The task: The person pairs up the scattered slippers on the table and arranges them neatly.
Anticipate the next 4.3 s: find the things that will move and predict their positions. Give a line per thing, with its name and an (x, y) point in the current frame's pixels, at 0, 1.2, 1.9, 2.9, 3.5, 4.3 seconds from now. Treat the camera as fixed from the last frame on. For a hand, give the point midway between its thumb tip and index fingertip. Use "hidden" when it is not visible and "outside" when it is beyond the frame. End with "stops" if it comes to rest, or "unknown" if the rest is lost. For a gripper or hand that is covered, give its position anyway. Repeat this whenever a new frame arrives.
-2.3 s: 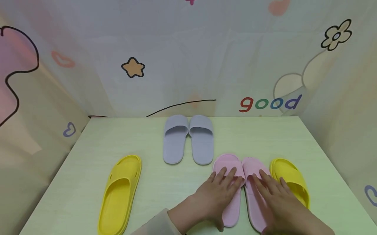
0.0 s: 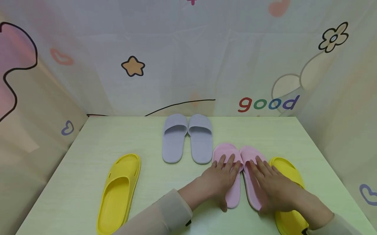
pink slipper: (226, 173) (227, 166) hidden hidden hidden (227, 148)
pink slipper: (257, 177) (256, 169) (256, 165) (256, 158) (254, 154) (253, 149)
left hand: (233, 181) (234, 173) unknown
right hand: (249, 183) (251, 173) (250, 169) (250, 162) (250, 158) (248, 154)

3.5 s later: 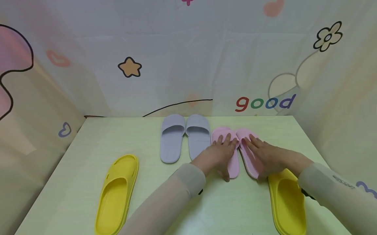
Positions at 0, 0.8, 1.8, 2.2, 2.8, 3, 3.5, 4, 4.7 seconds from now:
pink slipper: hidden (225, 147) (224, 142) (224, 141) stops
pink slipper: (252, 153) (250, 148) hidden hidden hidden (247, 138) stops

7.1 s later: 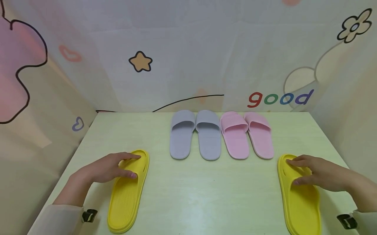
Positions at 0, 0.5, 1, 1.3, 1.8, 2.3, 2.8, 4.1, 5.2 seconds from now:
yellow slipper: (129, 189) (129, 189) (129, 189) (129, 189) (128, 188) (128, 189) (128, 189) (128, 189) (124, 183)
yellow slipper: (299, 193) (285, 192) (270, 190) (256, 189) (238, 188) (218, 186) (196, 188) (160, 190) (156, 183)
right hand: (284, 169) (271, 167) (256, 165) (243, 165) (226, 165) (208, 162) (187, 164) (152, 166) (147, 160)

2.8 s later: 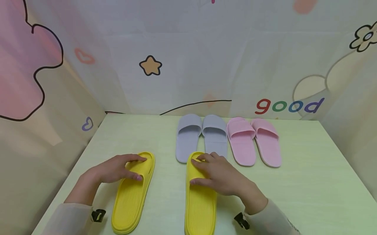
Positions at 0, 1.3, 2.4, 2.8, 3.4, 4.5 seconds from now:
yellow slipper: (134, 190) (134, 190) (130, 184) stops
yellow slipper: (201, 193) (165, 192) (161, 185) stops
left hand: (150, 164) (149, 164) (144, 158) (144, 157) (145, 166) (141, 189)
right hand: (192, 168) (158, 169) (152, 162) (152, 160) (154, 173) (151, 196)

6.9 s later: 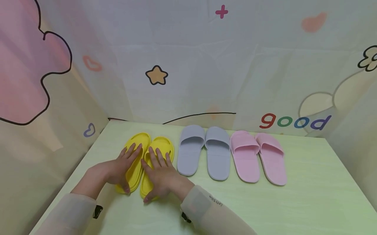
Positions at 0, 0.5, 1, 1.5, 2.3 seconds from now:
yellow slipper: (133, 162) (134, 158) (135, 156) (137, 153) (139, 149)
yellow slipper: (157, 166) (159, 162) (160, 159) (161, 155) (163, 151)
left hand: (143, 165) (144, 161) (146, 158) (147, 156) (149, 151)

